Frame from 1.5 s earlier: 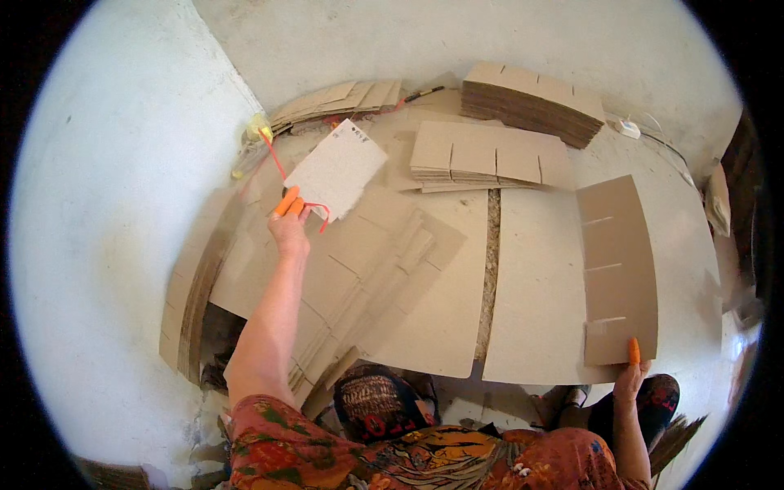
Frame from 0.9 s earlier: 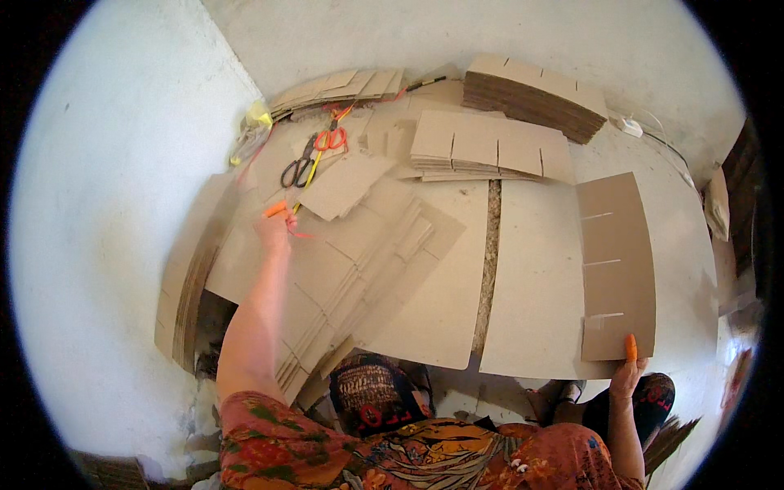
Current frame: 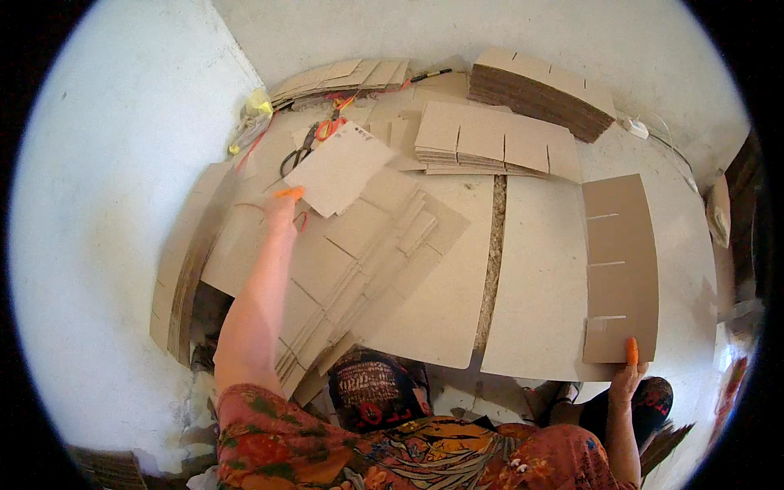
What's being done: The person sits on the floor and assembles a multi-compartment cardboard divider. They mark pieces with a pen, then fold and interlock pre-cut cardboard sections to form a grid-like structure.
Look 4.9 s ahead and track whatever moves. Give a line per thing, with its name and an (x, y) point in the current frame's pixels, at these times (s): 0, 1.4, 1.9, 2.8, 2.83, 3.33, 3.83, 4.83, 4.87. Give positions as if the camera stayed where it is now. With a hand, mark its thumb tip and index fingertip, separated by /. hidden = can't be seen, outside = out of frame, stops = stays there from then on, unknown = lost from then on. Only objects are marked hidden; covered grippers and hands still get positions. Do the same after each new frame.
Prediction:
small cardboard card with handwriting: (339, 167) (349, 124) (355, 125) (355, 125) (355, 125) (355, 125) (360, 121) (313, 122) (310, 121)
red plastic string: (263, 208) (263, 208) (263, 208) (274, 216) (276, 215) (276, 228) (259, 227) stops
left hand: (301, 189)/(296, 191) (335, 146)/(329, 138) (275, 184)/(268, 184) (277, 207)/(274, 208) (277, 207)/(274, 208) (273, 219)/(267, 220) (358, 148)/(357, 133) (294, 139)/(295, 142) (290, 143)/(291, 146)

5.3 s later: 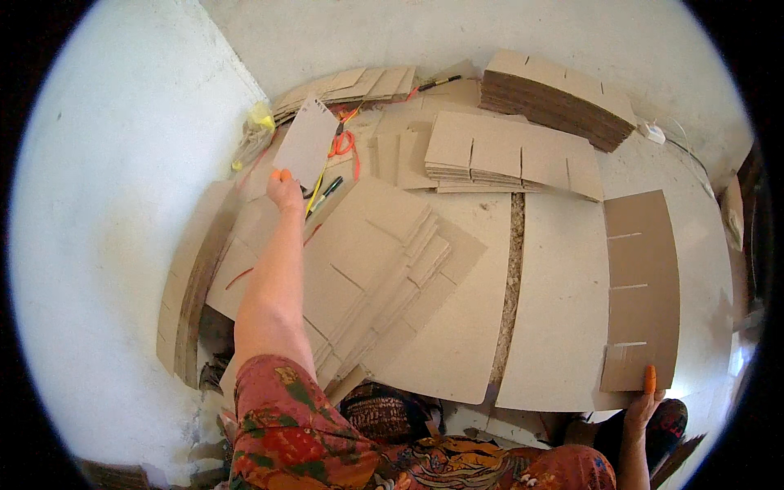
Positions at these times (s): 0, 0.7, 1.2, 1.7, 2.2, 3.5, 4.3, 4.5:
small cardboard card with handwriting: (306, 143) (300, 143) (264, 226) (264, 226) (266, 229) (227, 228) (227, 237) (230, 236)
left hand: (285, 174)/(287, 180) (284, 175)/(284, 181) (340, 163)/(339, 156) (356, 167)/(352, 158) (288, 244)/(274, 241) (219, 264)/(219, 261) (223, 271)/(221, 268) (224, 271)/(225, 269)

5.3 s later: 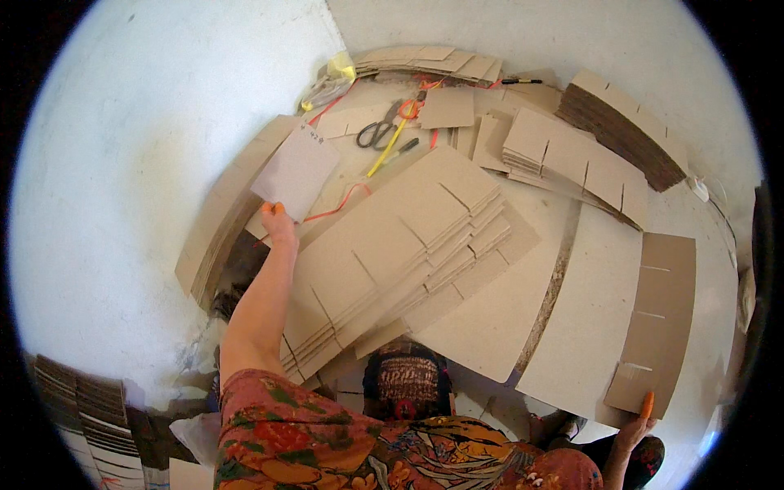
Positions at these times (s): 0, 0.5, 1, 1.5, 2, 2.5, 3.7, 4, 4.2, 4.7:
small cardboard card with handwriting: (296, 171) (298, 171) (297, 172) (297, 178) (314, 183) stops
left hand: (279, 203)/(280, 199) (282, 204)/(281, 200) (283, 204)/(283, 201) (283, 205)/(281, 204) (294, 207)/(295, 210) (297, 210)/(297, 211) (345, 186)/(345, 185) (390, 167)/(393, 162) (385, 166)/(384, 159) (348, 175)/(346, 171)
right hand: (641, 407)/(650, 394) (639, 407)/(653, 393) (643, 407)/(649, 392) (649, 400)/(653, 387) stops

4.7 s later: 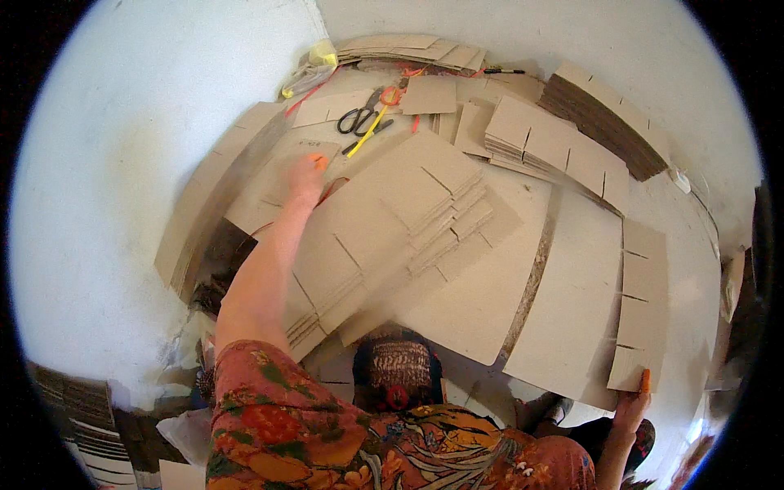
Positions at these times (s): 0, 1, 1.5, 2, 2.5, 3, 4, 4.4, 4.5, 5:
small cardboard card with handwriting: (294, 169) (294, 169) (294, 169) (294, 169) (294, 169) (294, 169) (429, 189) (568, 336) (570, 342) (574, 337)
black marker pen with pale label: (369, 135) (383, 125) (533, 279) (528, 271) (550, 313) (613, 311) (612, 361) (633, 361) (623, 355) (616, 348)
left hand: (328, 160)/(326, 157) (366, 131)/(364, 124) (507, 296)/(518, 276) (492, 297)/(496, 286) (506, 336)/(507, 311) (405, 253)/(409, 247) (360, 200)/(351, 199) (524, 334)/(513, 335) (523, 347)/(512, 343) (550, 369)/(562, 353)
right hand: (639, 377)/(644, 365) (623, 368)/(631, 350) (558, 290)/(547, 291) (522, 297)/(526, 273) (533, 310)/(527, 310) (627, 304)/(610, 305) (617, 356)/(613, 356) (631, 355)/(629, 344) (618, 347)/(615, 336) (603, 337)/(600, 330)

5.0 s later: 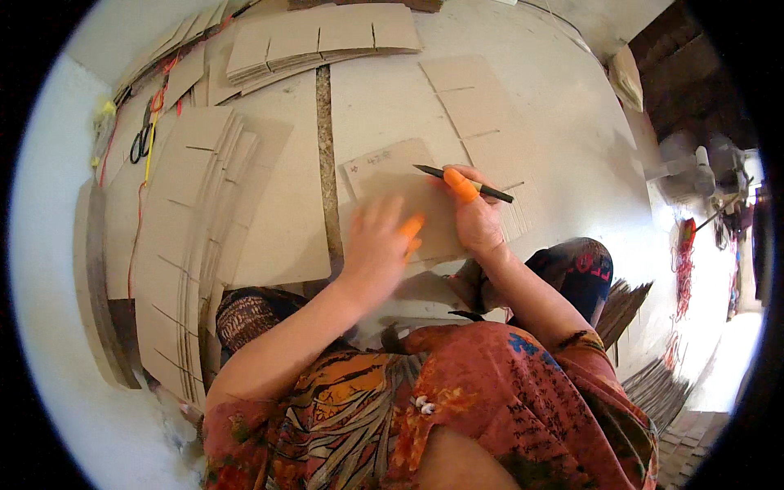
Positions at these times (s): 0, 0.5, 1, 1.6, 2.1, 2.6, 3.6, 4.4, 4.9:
black marker pen with pale label: (466, 184) (463, 181) (449, 174) (436, 170) (434, 167) (435, 167) (439, 165) stops
left hand: (409, 243)/(413, 221) (399, 236)/(396, 221) (400, 238)/(397, 230) (404, 235)/(401, 225) (401, 236)/(397, 228) (396, 238)/(396, 227) (397, 236)/(400, 222) (394, 235)/(400, 222) (401, 232)/(400, 220)
right hand: (452, 179)/(445, 174) (440, 176)/(439, 169) (425, 170)/(424, 163) (412, 164)/(413, 155) (412, 163)/(412, 154) (413, 163)/(413, 154) (419, 163)/(417, 154) stops

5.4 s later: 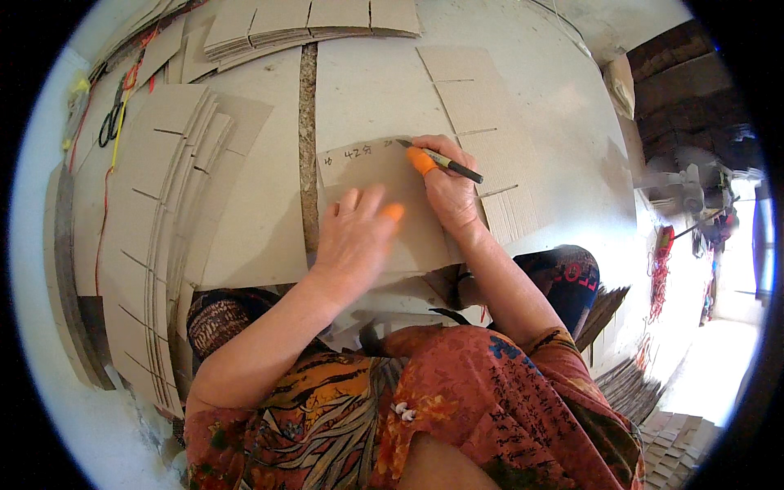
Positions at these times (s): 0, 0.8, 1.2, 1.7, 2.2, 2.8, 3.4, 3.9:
small cardboard card with handwriting: (383, 201) (384, 201) (385, 202) (385, 202) (385, 202) (384, 202) (383, 213) (382, 217)
black marker pen with pale label: (441, 160) (439, 160) (439, 163) (438, 163) (438, 162) (442, 165) (473, 192) (455, 209)
left hand: (378, 237)/(386, 219) (380, 234)/(387, 217) (384, 232)/(390, 214) (383, 231)/(388, 215) (384, 230)/(388, 215) (384, 231)/(390, 214) (386, 219)/(378, 209) (387, 214)/(383, 203)
right hand: (422, 154)/(416, 145) (421, 154)/(417, 145) (420, 154)/(417, 146) (421, 157)/(417, 149) (421, 155)/(417, 147) (424, 157)/(420, 148) (438, 187)/(435, 180) (419, 212)/(411, 206)

